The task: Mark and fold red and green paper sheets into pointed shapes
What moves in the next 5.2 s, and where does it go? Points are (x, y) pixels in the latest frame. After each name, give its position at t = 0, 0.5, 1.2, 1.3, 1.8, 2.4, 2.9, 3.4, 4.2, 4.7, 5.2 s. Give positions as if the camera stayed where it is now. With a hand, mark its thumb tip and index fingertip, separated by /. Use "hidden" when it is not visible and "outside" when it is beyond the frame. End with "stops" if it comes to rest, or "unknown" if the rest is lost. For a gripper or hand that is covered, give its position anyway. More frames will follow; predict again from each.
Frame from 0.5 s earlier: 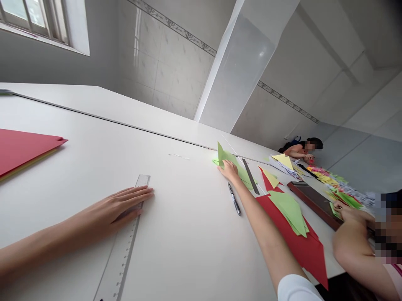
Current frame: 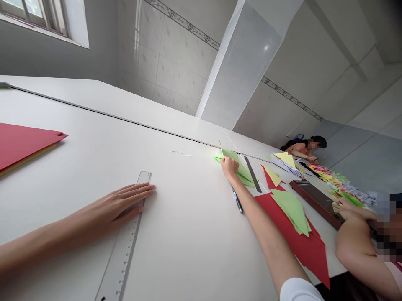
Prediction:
large creased light green paper sheet: (230, 160) (188, 176) (178, 191) (179, 192) (178, 199) (174, 204) (179, 205) (181, 205) (178, 203) (181, 204) (183, 209)
clear plastic ruler: (124, 242) (124, 242) (124, 242) (124, 242) (124, 242) (106, 277) (111, 295) outside (154, 298) (183, 260) (185, 258)
right hand: (218, 163)/(221, 159) (205, 192)/(196, 191) (218, 195)/(213, 185) (229, 188)/(227, 176) (242, 196)/(240, 182) unknown

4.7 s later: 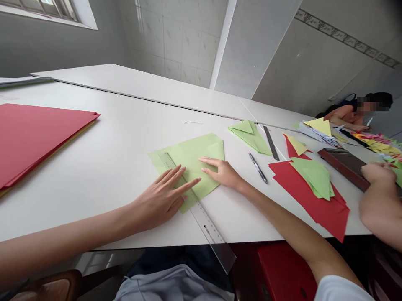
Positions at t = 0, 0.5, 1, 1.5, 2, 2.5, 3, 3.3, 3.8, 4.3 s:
clear plastic ruler: (192, 201) (192, 200) (193, 200) (193, 200) (192, 204) (195, 197) (195, 199) (203, 196) (223, 187) (223, 184)
left hand: (183, 196)/(199, 180) (183, 192)/(184, 168) (181, 193)/(186, 174) (179, 193)/(188, 175) (180, 195)/(188, 177) (169, 183)/(173, 161) (169, 182)/(171, 158) (169, 181)/(171, 158) (167, 180)/(171, 158) (162, 178)/(173, 158)
right hand: (203, 170)/(197, 159) (187, 215)/(184, 186) unknown

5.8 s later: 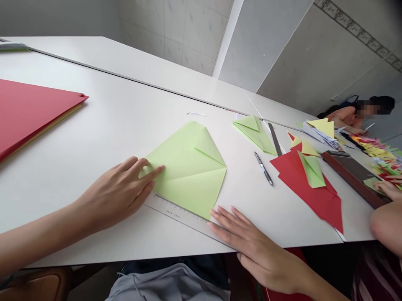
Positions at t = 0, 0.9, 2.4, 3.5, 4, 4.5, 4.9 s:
large creased light green paper sheet: (188, 171) (186, 169) (192, 172) (190, 178) (190, 178) (189, 172) (190, 171)
clear plastic ruler: (196, 224) (215, 199) (212, 199) (204, 180) (205, 178) (207, 186) (210, 201)
left hand: (153, 180)/(165, 170) (150, 182)/(164, 171) (151, 184)/(163, 168) (170, 245)/(194, 206) (169, 240)/(193, 206) (177, 228)/(195, 202) (182, 226)/(193, 201)
right hand: (246, 251)/(208, 227) (241, 226)/(223, 202) (233, 225)/(217, 203) (218, 194)/(206, 180) (220, 191)/(212, 175) (233, 252)/(231, 200) (264, 242)/(242, 223)

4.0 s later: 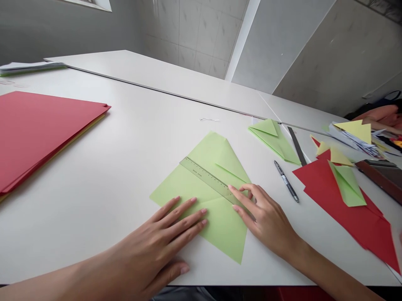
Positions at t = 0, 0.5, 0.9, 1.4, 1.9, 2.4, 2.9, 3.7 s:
large creased light green paper sheet: (207, 191) (206, 183) (207, 183) (207, 183) (210, 182) (211, 197) (204, 204) (198, 203)
clear plastic ruler: (222, 189) (223, 197) (227, 214) (237, 222) (284, 198) (248, 205) (233, 206) (220, 206)
left hand: (185, 260)/(211, 224) (194, 247)/(213, 219) (199, 246)/(210, 217) (196, 251)/(209, 216) (189, 189)/(205, 174) (210, 193)/(218, 187) (206, 190)/(201, 175) (193, 173)/(199, 156)
right hand: (239, 205)/(229, 187) (255, 278)/(252, 216) (292, 271)/(265, 245) (307, 282)/(280, 255) (325, 277)/(314, 243) (272, 260)/(266, 230) (255, 260)/(247, 228) (238, 260)/(231, 228)

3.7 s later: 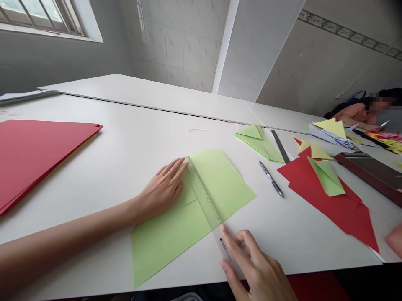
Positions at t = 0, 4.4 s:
large creased light green paper sheet: (188, 209) (190, 200)
left hand: (183, 181)/(188, 165) (190, 187)/(189, 162)
right hand: (228, 258)/(221, 229) (223, 257)/(216, 243)

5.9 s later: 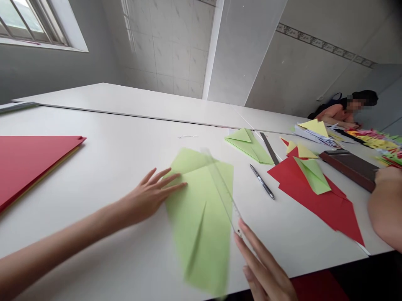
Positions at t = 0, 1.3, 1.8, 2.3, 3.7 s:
large creased light green paper sheet: (201, 213) (170, 220) (170, 217) (172, 219) (175, 221)
clear plastic ruler: (224, 192) (192, 209) (185, 209) hidden (249, 191)
left hand: (162, 188)/(184, 184) (169, 182)/(174, 172) (175, 186)/(173, 166) (183, 208)/(187, 180) (195, 277)/(205, 236)
right hand: (249, 264)/(235, 239) (209, 270)/(197, 254) unknown

